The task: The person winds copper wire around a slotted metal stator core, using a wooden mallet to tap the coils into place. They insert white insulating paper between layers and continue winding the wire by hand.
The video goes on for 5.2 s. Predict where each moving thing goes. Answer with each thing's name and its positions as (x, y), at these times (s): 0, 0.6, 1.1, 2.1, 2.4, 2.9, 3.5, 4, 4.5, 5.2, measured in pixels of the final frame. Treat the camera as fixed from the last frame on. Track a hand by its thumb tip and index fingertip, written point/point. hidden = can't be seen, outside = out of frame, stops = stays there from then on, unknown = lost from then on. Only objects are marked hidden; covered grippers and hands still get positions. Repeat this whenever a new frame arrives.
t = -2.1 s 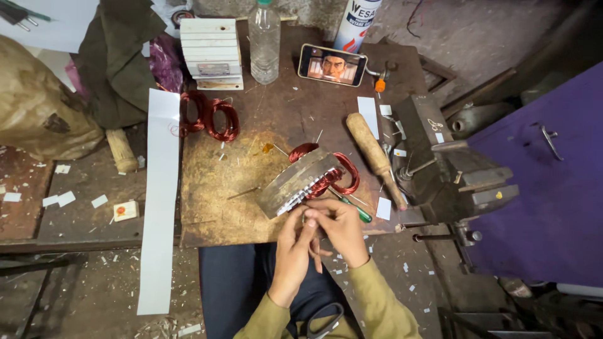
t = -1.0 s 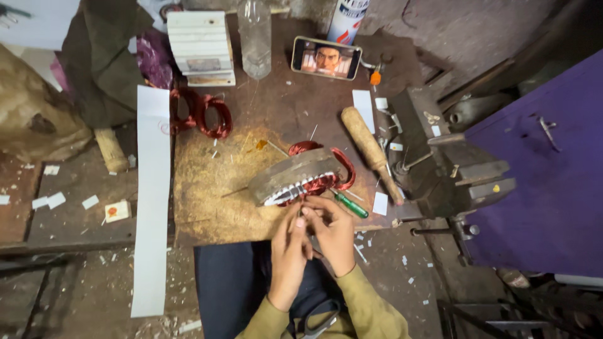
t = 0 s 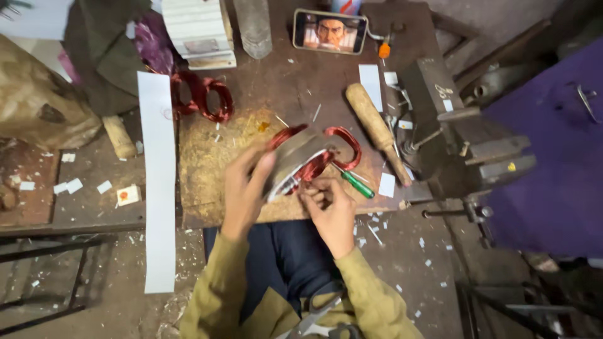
slotted metal stator core with copper windings: (296, 162) (272, 183) (266, 183) (269, 182) (272, 178) (269, 181) stops
green-handled screwdriver: (347, 175) (347, 175) (347, 175) (347, 175) (347, 180) (341, 185) stops
copper wire coil: (342, 148) (342, 148) (342, 148) (342, 148) (342, 148) (342, 148) (329, 144) (340, 141) (383, 215) (321, 267)
left hand: (271, 152)/(274, 139) (233, 187)/(240, 186) (223, 191)/(234, 200) (233, 197)/(244, 192) (246, 192)/(249, 205) (220, 242)/(229, 226) (329, 245)/(328, 240) (338, 251)/(337, 248) (386, 245)/(390, 230) (297, 250)/(307, 272)
right hand: (304, 194)/(314, 185) (302, 185)/(307, 182) (297, 185)/(300, 177) (350, 218)/(358, 212) (363, 194)/(366, 180) (373, 184)/(378, 180) (351, 160)/(347, 156) (357, 155)/(362, 150) (390, 248)/(388, 233) (344, 291)/(345, 280)

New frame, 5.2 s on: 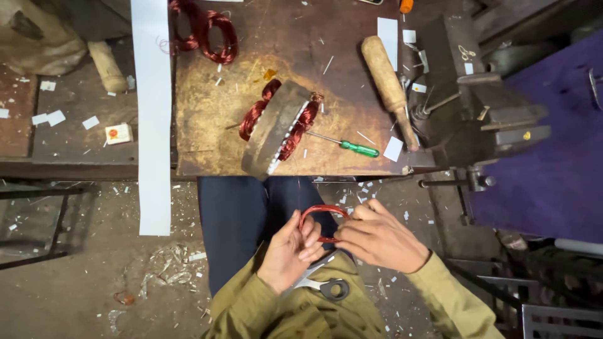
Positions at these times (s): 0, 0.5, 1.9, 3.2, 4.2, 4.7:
copper wire coil: (324, 223) (297, 195) (302, 203) (309, 209) (313, 205) (315, 196)
left hand: (294, 209)/(303, 231) (274, 186)/(276, 210) (281, 206)/(278, 224) (294, 209)/(288, 234) (287, 198)/(284, 227) (288, 193)/(291, 219)
right hand: (339, 250)/(341, 240) (304, 189)/(297, 174) (318, 193)/(327, 206) (327, 197)/(344, 217) (338, 190)/(348, 213) (341, 173)/(340, 199)

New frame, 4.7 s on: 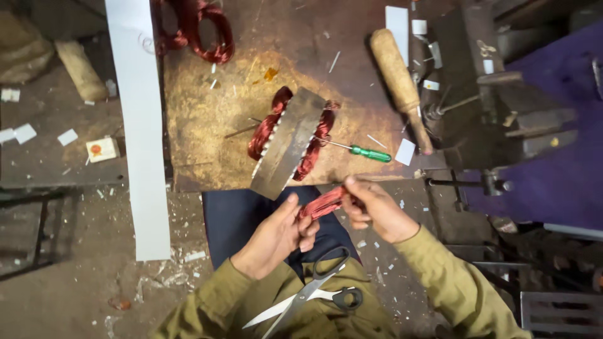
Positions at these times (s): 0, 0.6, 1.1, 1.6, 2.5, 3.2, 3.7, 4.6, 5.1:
copper wire coil: (322, 202) (327, 189) (320, 200) (318, 201) (323, 189) (308, 190) hidden hidden hidden
left hand: (293, 199)/(298, 228) (298, 197)/(297, 226) (293, 206)/(290, 224) (282, 203)/(302, 209) (296, 188)/(295, 219) (293, 178)/(302, 211) (223, 157)/(237, 135) (253, 170)/(268, 134) (251, 162)/(266, 135)
right hand: (348, 176)/(348, 203) (340, 205)/(338, 200) (334, 217)/(329, 204) (328, 220)/(329, 206) (340, 196)/(333, 186) (326, 199)/(326, 193) (300, 174)/(305, 157) (292, 175)/(297, 157) (299, 178)/(302, 158)

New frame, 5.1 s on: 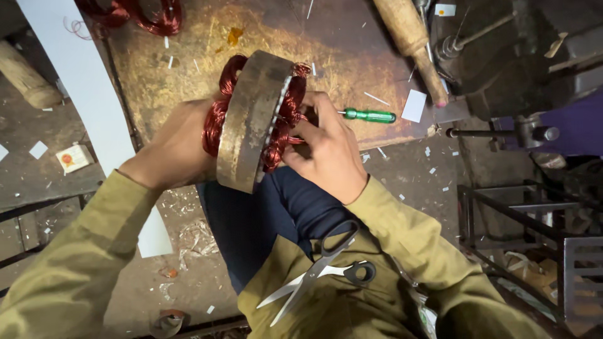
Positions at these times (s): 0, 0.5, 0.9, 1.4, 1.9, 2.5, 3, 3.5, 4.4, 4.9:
slotted metal stator core with copper windings: (254, 121) (260, 119) (258, 125) (256, 120) (250, 127) (247, 128) (245, 129) (243, 128) (235, 148) (231, 140)
copper wire coil: hidden hidden hidden hidden hidden hidden (300, 131) (297, 131) (295, 145) (283, 139)
left hand: (234, 142)/(245, 107) (215, 127)/(217, 103) (201, 128)/(212, 104) (205, 131)/(216, 105) (223, 120)/(219, 109) (224, 140)/(219, 109) (230, 141)/(231, 100) (232, 158)/(228, 109) (223, 158)/(214, 115) (218, 162)/(204, 118)
right hand: (291, 152)/(290, 129) (294, 151)/(298, 132) (292, 147)/(291, 133) (291, 150)/(292, 136) (290, 151)/(291, 139) (292, 154)/(292, 141) (294, 154)/(287, 140) (295, 153)/(289, 142) (288, 165)/(283, 154) (281, 166)/(275, 156)

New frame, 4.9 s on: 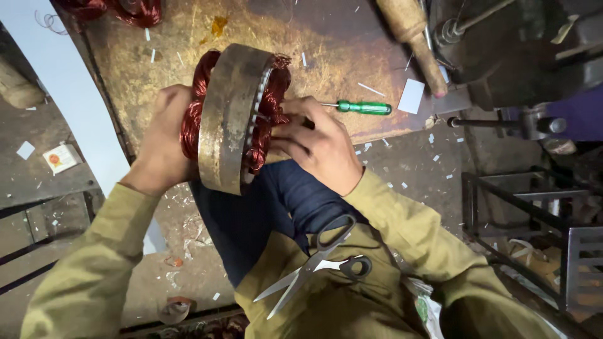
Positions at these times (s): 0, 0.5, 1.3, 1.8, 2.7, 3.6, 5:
slotted metal stator core with copper windings: (234, 119) (243, 118) (251, 116) (239, 116) (248, 116) (242, 114) (250, 99)
copper wire coil: (285, 119) hidden hidden hidden hidden hidden (221, 100)
black-handled scissors: (314, 263) (314, 263) (314, 263) (314, 263) (314, 263) (314, 263) (328, 235)
long white insulating paper strip: (79, 99) (79, 99) (79, 99) (79, 99) (79, 99) (79, 99) (108, 101)
left hand: (222, 143)/(207, 98) (218, 138)/(223, 105) (214, 128)/(223, 99) (218, 138)/(217, 107) (216, 121)/(224, 97) (224, 121)/(213, 85) (156, 231)/(162, 220)
right hand: (284, 145)/(278, 135) (286, 143)/(286, 128) (291, 145)/(299, 129) (282, 140)/(279, 127) (285, 141)/(293, 128) (280, 141)/(282, 127) (363, 242)/(331, 212)

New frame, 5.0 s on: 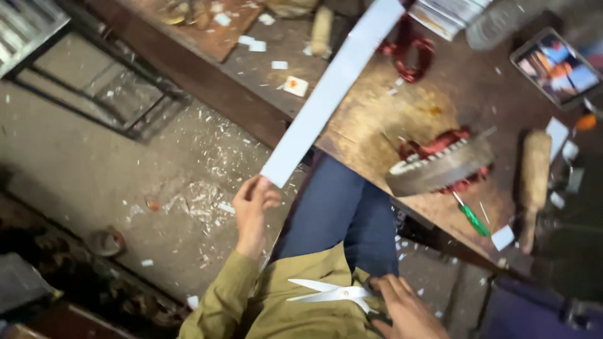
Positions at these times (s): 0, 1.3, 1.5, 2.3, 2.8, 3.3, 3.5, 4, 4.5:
slotted metal stator core with copper windings: (440, 166) (440, 166) (440, 166) (440, 166) (440, 166) (440, 166) (440, 166) (427, 167) (424, 169)
black-handled scissors: (347, 294) (343, 213) (369, 218) (380, 254) (355, 283) stops
small white insulating paper piece: hidden (280, 177) (298, 183) (349, 210) (384, 227) (400, 270) (406, 263) (427, 195) hidden
left hand: (264, 178)/(268, 175) (278, 174)/(281, 173) (298, 183)/(306, 179) (353, 211)/(360, 207) (377, 235)/(377, 233) (405, 278)/(407, 263) (398, 260)/(395, 250) (380, 216)/(385, 162) (379, 215)/(389, 165)
right hand: (375, 323)/(368, 278) (348, 255)/(351, 243) (362, 259)/(369, 243) (375, 293)/(380, 285) (385, 274)/(397, 247) (400, 275)/(407, 267) (398, 267)/(401, 257) (430, 202)/(435, 196) (419, 204)/(426, 199)

